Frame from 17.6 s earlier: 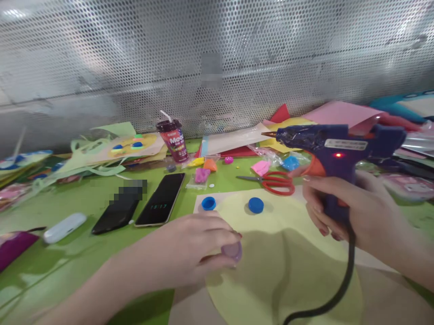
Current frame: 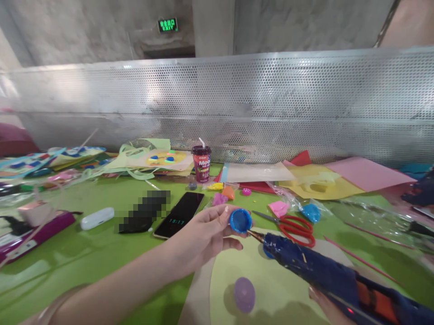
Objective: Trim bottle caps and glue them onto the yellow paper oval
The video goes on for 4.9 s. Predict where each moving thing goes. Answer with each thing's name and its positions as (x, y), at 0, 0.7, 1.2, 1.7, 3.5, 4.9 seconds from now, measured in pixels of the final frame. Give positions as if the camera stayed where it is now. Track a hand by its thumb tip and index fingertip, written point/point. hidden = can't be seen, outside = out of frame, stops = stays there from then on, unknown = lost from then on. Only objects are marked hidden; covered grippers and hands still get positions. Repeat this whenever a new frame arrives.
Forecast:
blue bottle cap: (240, 221) (241, 223) (257, 247) (313, 316) outside (324, 321)
dark blue hot glue gun: hidden hidden (426, 238) outside (414, 248) (38, 169)
left hand: (234, 210)/(243, 216) (233, 209)/(245, 216) (260, 244)/(265, 244) outside/(332, 320) outside (48, 158)/(56, 175)

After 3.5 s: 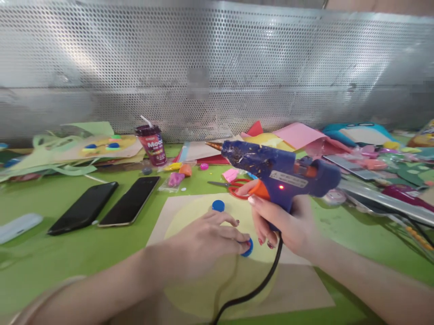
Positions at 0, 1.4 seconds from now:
dark blue hot glue gun: (279, 176) outside
left hand: (230, 252)/(258, 256) outside

